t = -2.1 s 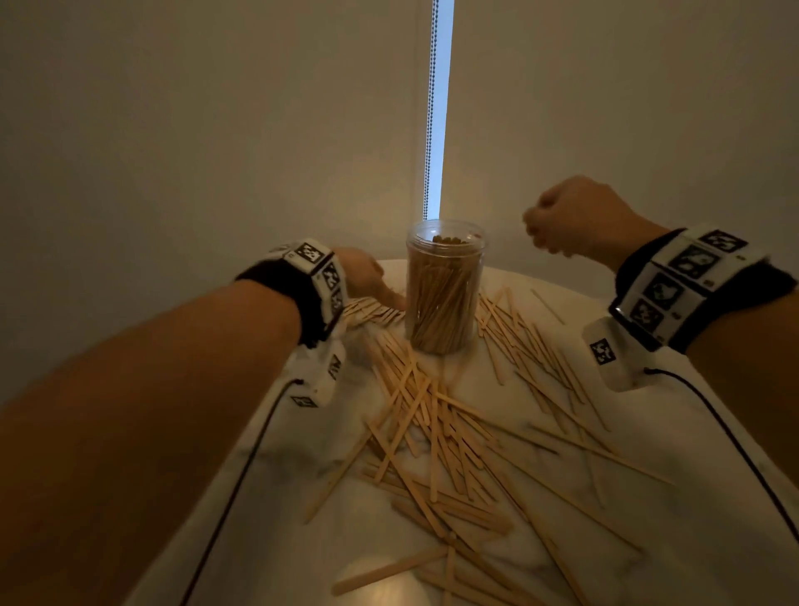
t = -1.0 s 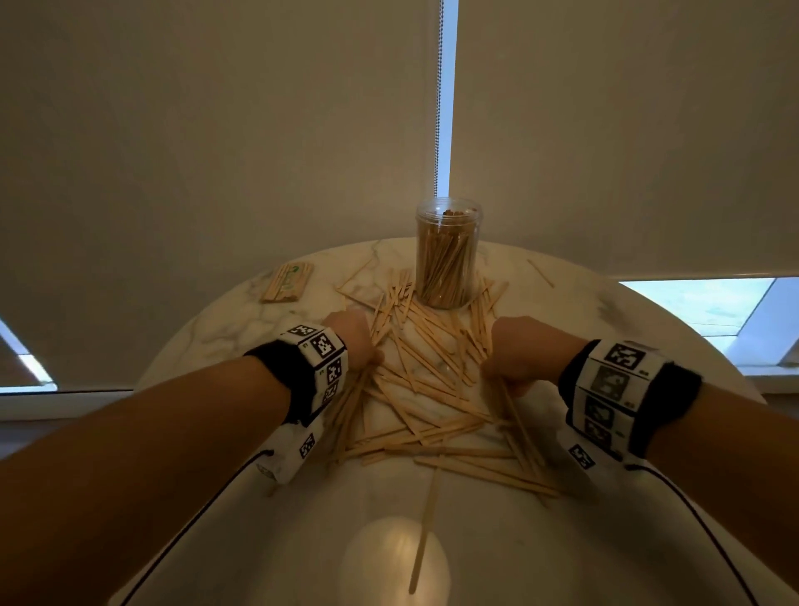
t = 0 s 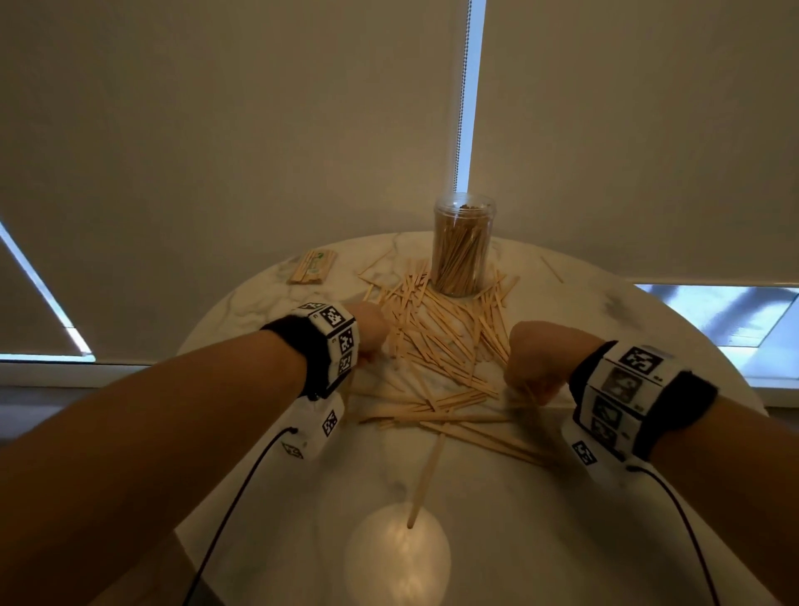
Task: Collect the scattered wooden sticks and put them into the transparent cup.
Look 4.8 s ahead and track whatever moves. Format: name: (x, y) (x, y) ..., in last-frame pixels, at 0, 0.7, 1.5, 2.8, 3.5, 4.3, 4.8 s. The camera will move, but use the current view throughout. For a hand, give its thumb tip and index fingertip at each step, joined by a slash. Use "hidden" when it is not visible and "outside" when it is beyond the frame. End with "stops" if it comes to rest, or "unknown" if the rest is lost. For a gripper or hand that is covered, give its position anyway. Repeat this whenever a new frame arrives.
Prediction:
bundle of wooden sticks: (527, 390) (549, 328) (407, 285) (461, 264) (409, 247) (451, 293) (478, 316)
left hand: (380, 341)/(376, 359) (398, 308)/(396, 324) (419, 240)/(429, 277) (493, 241)/(481, 288) (411, 214)/(418, 231) (424, 204)/(430, 224) (484, 285)/(466, 329)
right hand: (513, 381)/(522, 388) (544, 327)/(547, 341) (425, 285)/(424, 299) (470, 158)/(482, 122) (417, 361)/(436, 327) (455, 312)/(467, 328) (468, 346)/(502, 336)

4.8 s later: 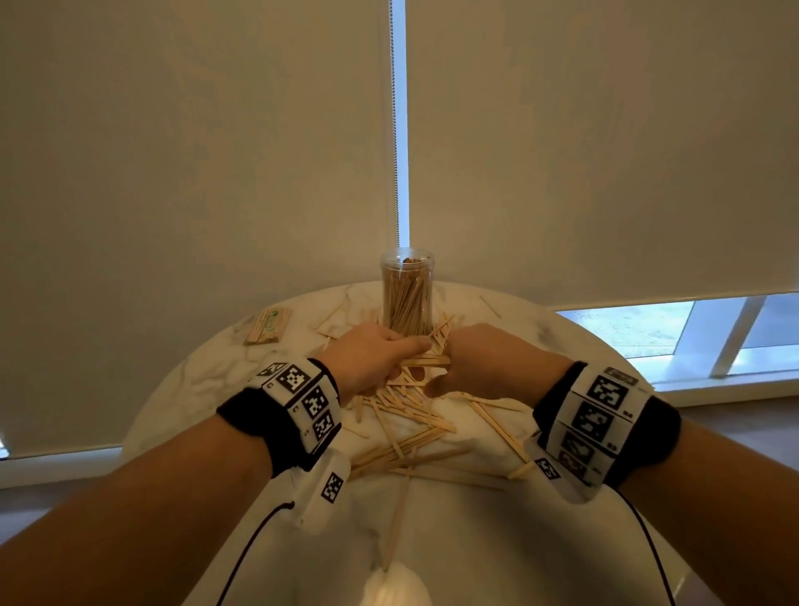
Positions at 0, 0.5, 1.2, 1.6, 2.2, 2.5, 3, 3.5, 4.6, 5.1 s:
bundle of wooden sticks: (427, 360) (416, 318) (413, 249) (407, 273) (408, 281) (408, 279) hidden hidden hidden hidden
left hand: (428, 332)/(418, 373) (400, 303)/(412, 326) (425, 277)/(386, 258) (421, 284)/(416, 277) (420, 285)/(405, 275) (422, 285)/(411, 276) (360, 365)/(323, 365) (379, 368)/(352, 380) (377, 374)/(360, 372) (370, 376)/(358, 373)
right hand: (422, 388)/(450, 374) (426, 287)/(453, 320) (408, 228)/(432, 231) (393, 250)/(409, 255) (403, 259)/(405, 256) (391, 243)/(403, 254) (439, 332)/(467, 347) (400, 449)/(431, 394) (428, 423)/(433, 407) (439, 412)/(432, 405)

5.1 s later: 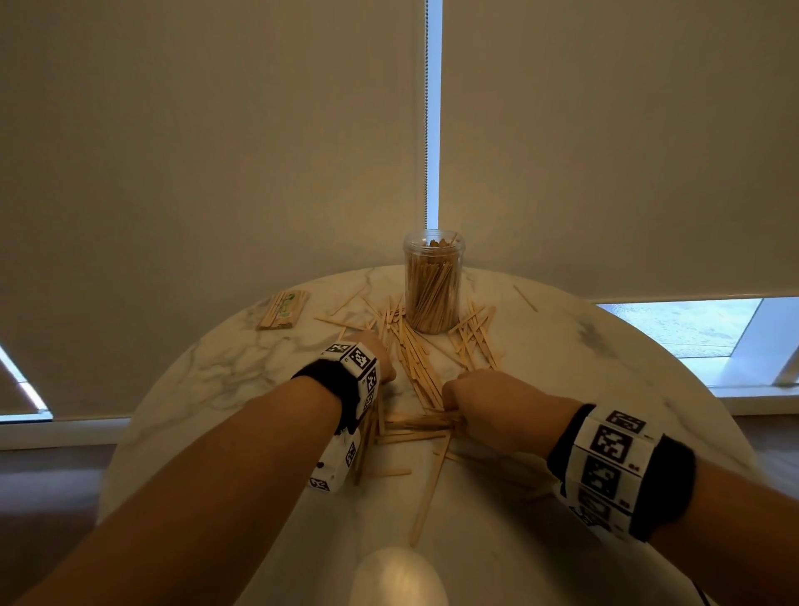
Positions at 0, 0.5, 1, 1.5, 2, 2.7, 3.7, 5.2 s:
bundle of wooden sticks: (443, 420) (442, 407) (439, 323) (392, 290) (395, 283) (411, 263) (460, 254) (383, 233)
left hand: (385, 373)/(372, 368) (362, 335)/(364, 350) (360, 242)/(374, 298) (400, 267)/(406, 279) (393, 248)/(408, 256) (413, 231)/(431, 249) (472, 263)/(490, 274) (381, 208)/(399, 219)
right hand: (460, 421)/(453, 411) (459, 404)/(451, 398) (430, 325)/(434, 331) (390, 301)/(386, 307) (399, 301)/(400, 299) (440, 240)/(435, 236) (469, 188)/(472, 137) (387, 275)/(393, 269)

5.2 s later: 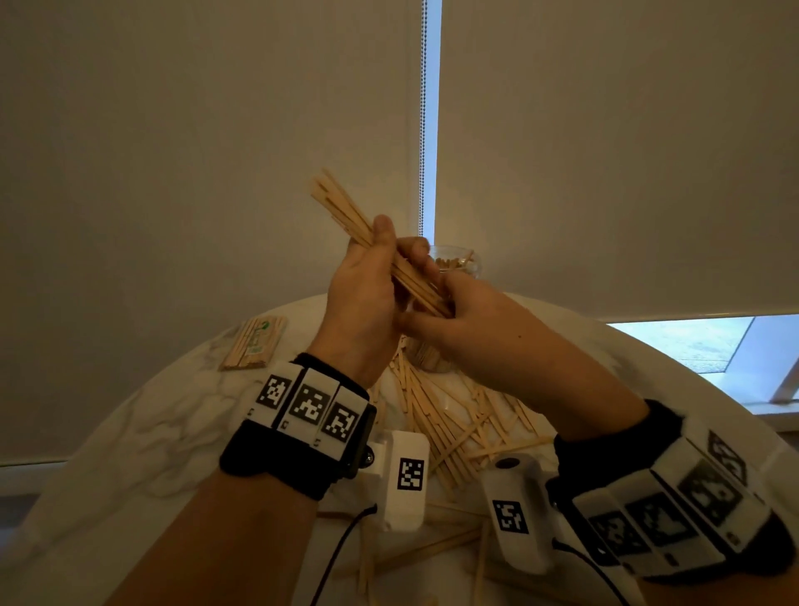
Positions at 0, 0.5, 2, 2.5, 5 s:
bundle of wooden sticks: (390, 254) (420, 256) (449, 286) (440, 263) hidden
left hand: (386, 219)/(410, 235) (451, 242)/(450, 245) (413, 245)/(435, 283) (482, 293)/(408, 267) (414, 448)/(377, 420)
right hand: (396, 312)/(403, 302) (441, 288)/(446, 320) (471, 265)/(503, 313) (434, 244)/(445, 244) (501, 488)/(517, 489)

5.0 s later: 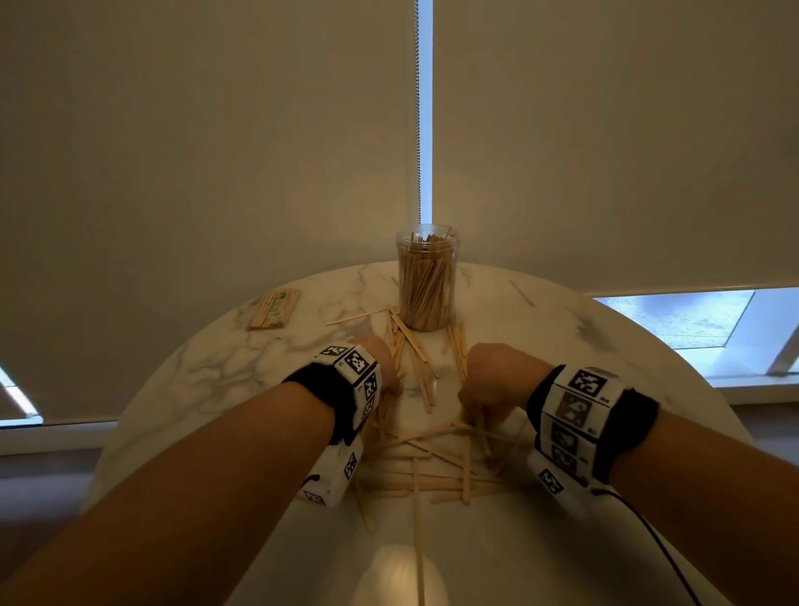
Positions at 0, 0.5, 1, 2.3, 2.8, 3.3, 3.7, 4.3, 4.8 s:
bundle of wooden sticks: (385, 394) (384, 402) (381, 361) (378, 256) (455, 265) (402, 260) (388, 264) (409, 277) (405, 264)
left hand: (401, 385)/(373, 366) (400, 385)/(375, 373) (386, 357)/(382, 363) (368, 219)/(390, 245) (485, 277)/(450, 301) (398, 190)/(406, 251) (370, 199)/(377, 244) (382, 221)/(396, 224) (369, 226)/(392, 238)
right hand: (465, 410)/(477, 412) (478, 401)/(491, 410) (486, 390)/(492, 395) (397, 321)/(397, 322) (472, 177)/(458, 181) (436, 209)/(426, 211) (384, 325)/(398, 326) (398, 304)/(424, 322) (421, 249)/(442, 306)

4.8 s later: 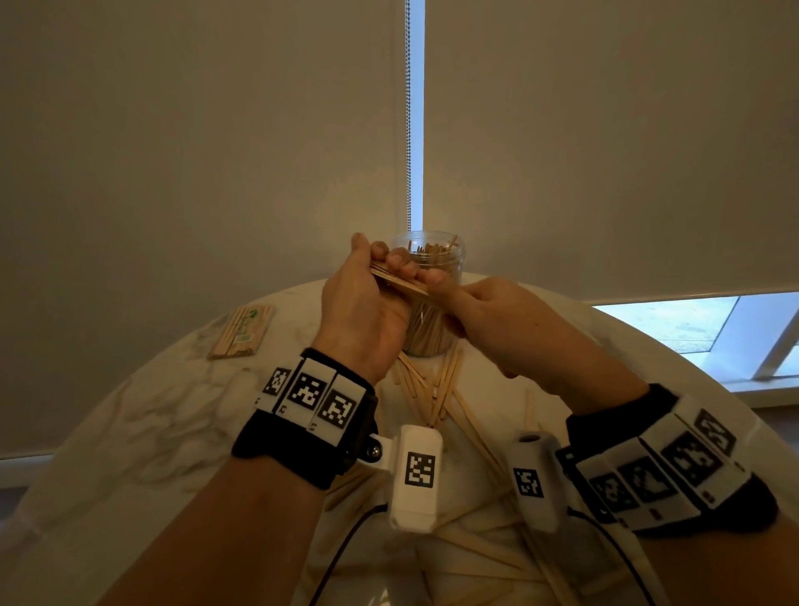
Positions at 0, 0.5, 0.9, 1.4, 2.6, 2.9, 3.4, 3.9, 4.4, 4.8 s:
bundle of wooden sticks: (409, 285) (443, 227) (426, 250) (425, 266) (425, 266) (425, 266) (425, 266) (425, 266) (425, 266) hidden
bundle of wooden sticks: hidden hidden hidden hidden hidden (454, 450) (457, 457) (470, 464) (477, 402) (447, 340)
small bunch of wooden sticks: hidden hidden hidden hidden hidden (362, 420) (367, 406) (369, 408) (349, 373) (368, 362)
left hand: (359, 235)/(390, 251) (462, 268)/(374, 233) (459, 271)/(400, 242) (379, 300)/(370, 270) (376, 382)/(365, 391) (378, 386)/(363, 356) (384, 412)/(352, 411) (368, 433)/(353, 421) (348, 381)/(347, 391) (383, 325)/(396, 339)
right hand: (431, 265)/(455, 337) (449, 208)/(472, 223) (407, 234)/(432, 237) (444, 178)/(447, 208) (433, 383)/(461, 387) (415, 406)/(448, 414) (428, 452)/(450, 436) (447, 431)/(459, 439) (463, 377)/(466, 387) (436, 319)/(433, 327)

